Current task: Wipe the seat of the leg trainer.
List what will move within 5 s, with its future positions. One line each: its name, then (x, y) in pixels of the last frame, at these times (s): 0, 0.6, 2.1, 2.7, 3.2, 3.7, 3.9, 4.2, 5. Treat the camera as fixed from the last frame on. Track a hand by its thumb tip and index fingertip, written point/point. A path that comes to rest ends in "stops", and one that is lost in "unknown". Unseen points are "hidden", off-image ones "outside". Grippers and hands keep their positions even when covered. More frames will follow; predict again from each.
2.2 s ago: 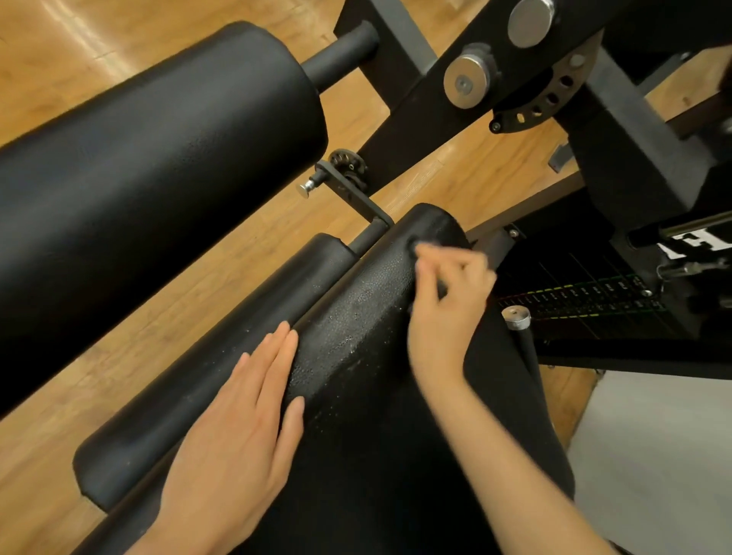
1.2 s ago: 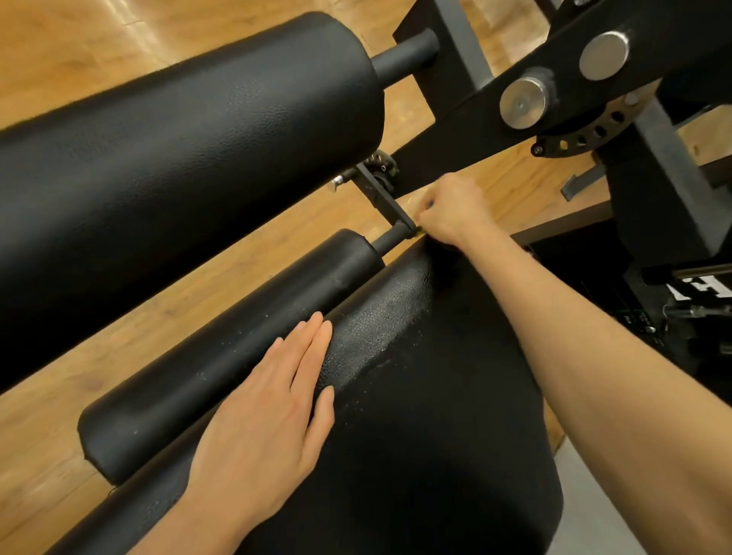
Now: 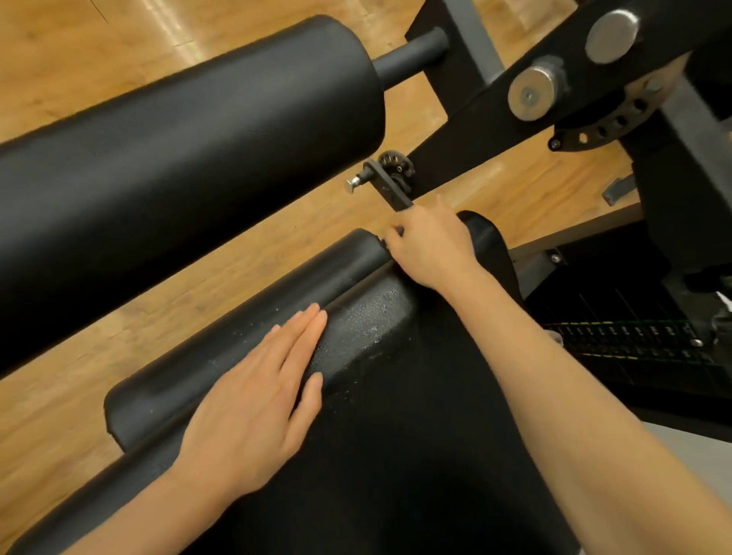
small dark cleaning cloth: (396, 237) (433, 276) (356, 311) (374, 292) (348, 289) (322, 286) (343, 337) (381, 293) (246, 419)
left hand: (321, 373)/(318, 315) (320, 377)/(327, 313) (250, 423)/(249, 360) (248, 420)/(246, 358) (252, 418)/(250, 357) (252, 417)/(252, 355) (250, 417)/(251, 356) (250, 420)/(252, 355) (150, 502)/(170, 417)
right hand: (391, 217)/(397, 245) (431, 285)/(426, 260) (350, 315)/(348, 307) (322, 265)/(355, 274) (293, 291)/(314, 319) (312, 269)/(333, 296) (352, 331)/(342, 317) (369, 272)/(371, 248) (262, 435)/(252, 401)

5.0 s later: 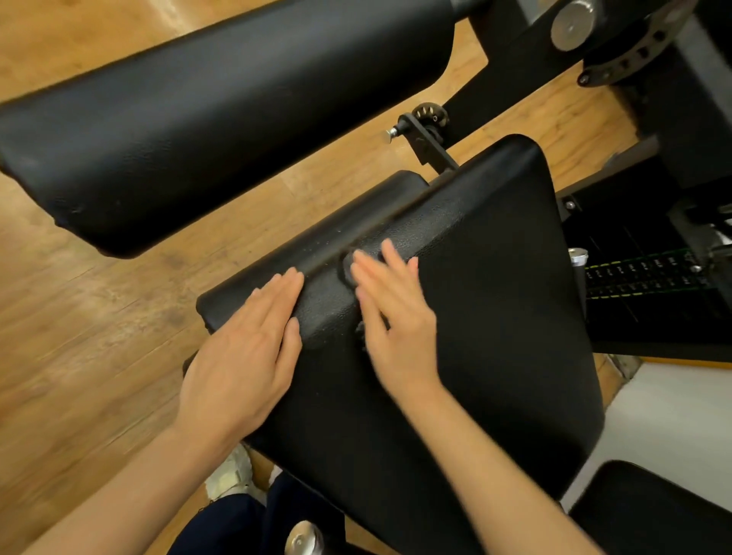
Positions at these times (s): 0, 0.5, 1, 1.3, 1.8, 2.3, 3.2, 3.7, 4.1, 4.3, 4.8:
small dark cleaning cloth: (355, 277) (417, 242) (370, 240) (375, 227) (373, 227) (356, 242) (313, 273) (284, 293) (285, 306) (362, 261) (305, 312)
left hand: (298, 320)/(296, 271) (298, 320)/(295, 275) (295, 320)/(292, 277) (293, 320)/(291, 277) (289, 320)/(290, 278) (287, 322)/(289, 280) (236, 341)/(224, 304) (233, 340)/(231, 314) (228, 341)/(234, 310) stops
right hand: (367, 289)/(359, 262) (421, 255)/(428, 232) (376, 246)/(371, 237) (376, 222)/(369, 226) (342, 233)/(355, 227) (325, 233)/(342, 241) (267, 254)/(295, 271) (248, 287)/(269, 294) (269, 292)/(277, 300) (348, 245)/(344, 243) (306, 309)/(300, 287)

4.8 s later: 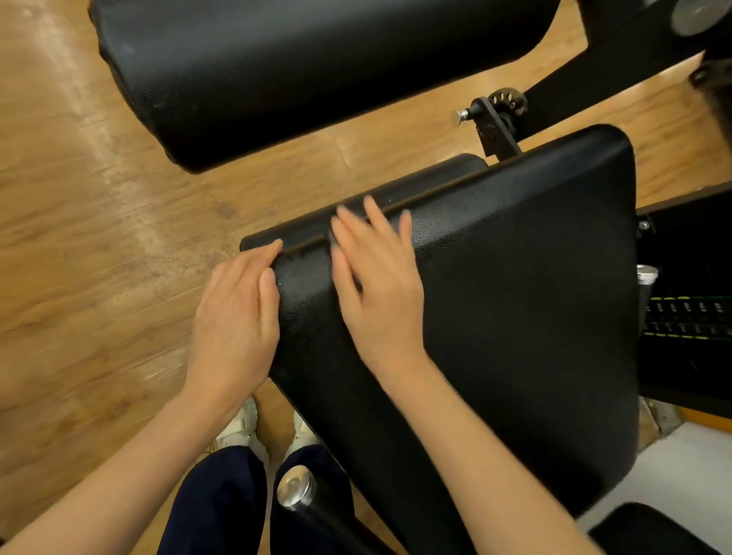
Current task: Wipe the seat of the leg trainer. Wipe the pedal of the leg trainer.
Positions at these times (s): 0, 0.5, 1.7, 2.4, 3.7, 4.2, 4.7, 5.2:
small dark cleaning cloth: (345, 259) (355, 286) (254, 301) (256, 299) (248, 268) (291, 300) (311, 301) (44, 439)
left hand: (265, 266)/(274, 241) (262, 266)/(274, 243) (223, 306)/(217, 265) (222, 303)/(212, 263) (228, 316)/(215, 282) (229, 317)/(221, 282) (2, 498)/(27, 432) outside
right hand: (347, 254)/(345, 233) (356, 292)/(355, 253) (239, 280)/(239, 265) (258, 296)/(252, 276) (218, 252)/(244, 277) (265, 325)/(271, 261) (327, 339)/(289, 286) (19, 453)/(21, 407)

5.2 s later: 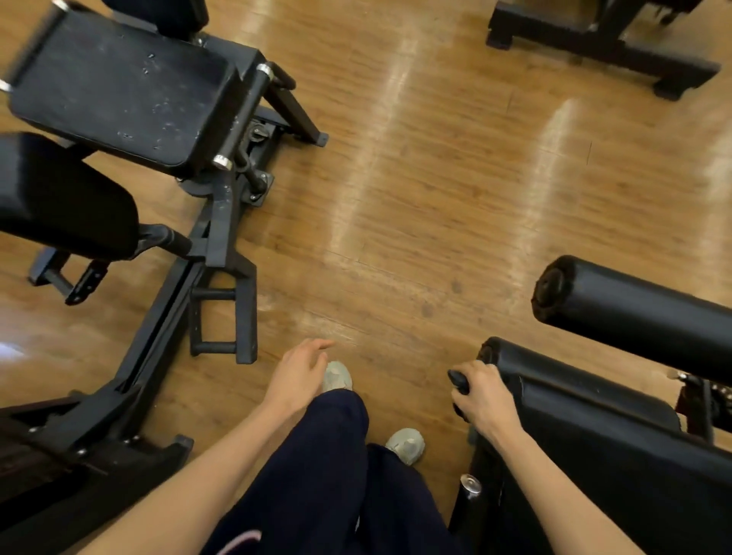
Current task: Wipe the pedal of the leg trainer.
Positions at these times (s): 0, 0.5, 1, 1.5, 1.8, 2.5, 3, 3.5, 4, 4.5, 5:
small dark cleaning cloth: (460, 387) (363, 297) (384, 187) (312, 126) (239, 82) (102, 26) (77, 31) (71, 36) (72, 31) (59, 21) (47, 48)
left hand: (322, 353)/(332, 342) (234, 320)/(244, 309) (240, 238)/(245, 232) (191, 167)/(197, 164) (143, 134)/(151, 131) (91, 77)/(93, 76) (72, 77)/(51, 74) stops
right hand: (454, 385)/(454, 368) (361, 298)/(358, 287) (388, 190)/(382, 188) (314, 124)/(307, 130) (237, 87)/(234, 88) (99, 28)/(94, 25) (75, 32)/(72, 24) (75, 30)/(63, 26) (85, 33)/(69, 24) (55, 23)/(56, 22) (42, 45)/(40, 46)

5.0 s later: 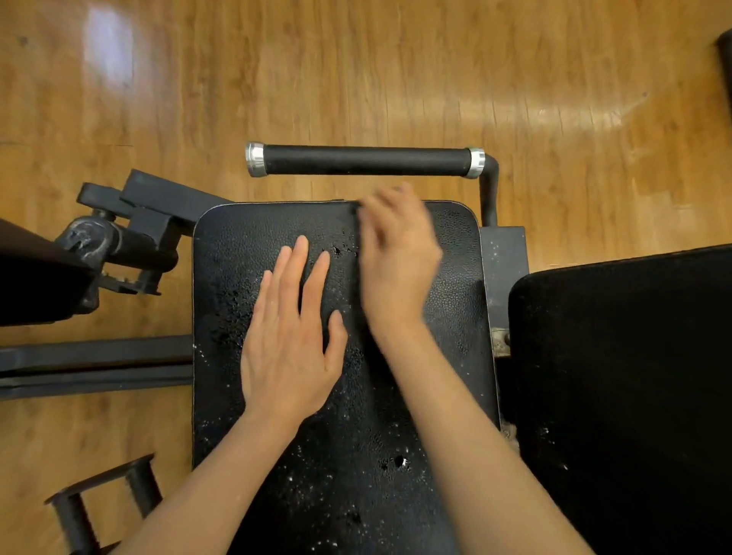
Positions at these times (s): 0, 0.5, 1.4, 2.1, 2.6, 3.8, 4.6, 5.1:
small dark cleaning cloth: (366, 220) (406, 260) (361, 277) (339, 298) (324, 242) (226, 211) (248, 218) (241, 296)
left hand: (330, 307)/(315, 250) (332, 307)/(315, 250) (332, 308)/(315, 251) (315, 319)/(292, 259) (284, 412)/(256, 354) stops
right hand: (365, 213)/(365, 202) (404, 262)/(404, 241) (359, 272)/(352, 265) (341, 296)/(332, 287) (319, 234)/(313, 231) (211, 206)/(209, 203) (241, 212)/(234, 208) (225, 292)/(217, 291)

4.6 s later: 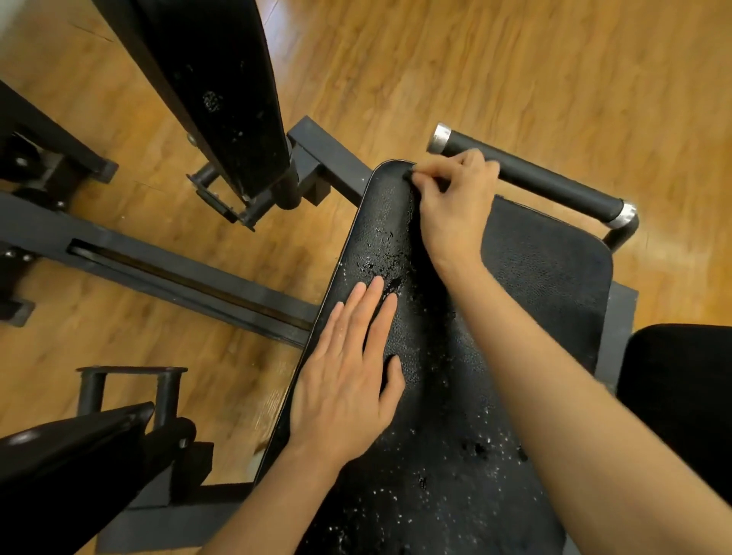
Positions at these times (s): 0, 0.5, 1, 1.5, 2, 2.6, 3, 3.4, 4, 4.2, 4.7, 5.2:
small dark cleaning cloth: (423, 180) (396, 239) (388, 232) (371, 169) (352, 287) (328, 293) (331, 293) (336, 286) (479, 329) (377, 302) (382, 317) (462, 318)
left hand: (391, 351)/(383, 293) (390, 355)/(381, 295) (357, 407)/(340, 340) (355, 404)/(338, 340) (357, 408)/(336, 342) (353, 406)/(334, 343) (353, 405)/(333, 340) (353, 406)/(332, 340) (353, 406)/(336, 342) (353, 408)/(336, 341) (353, 409)/(342, 342) (393, 434)/(387, 364)
right hand: (422, 172)/(416, 166) (385, 230)/(378, 226) (367, 218)/(359, 218) (366, 161)/(362, 168) (338, 279)/(327, 283) (324, 284)/(316, 284) (330, 281)/(324, 283) (345, 290)/(337, 282) (465, 316)/(458, 315) (372, 295)/(368, 294) (380, 309)/(376, 308) (470, 313)/(466, 307)

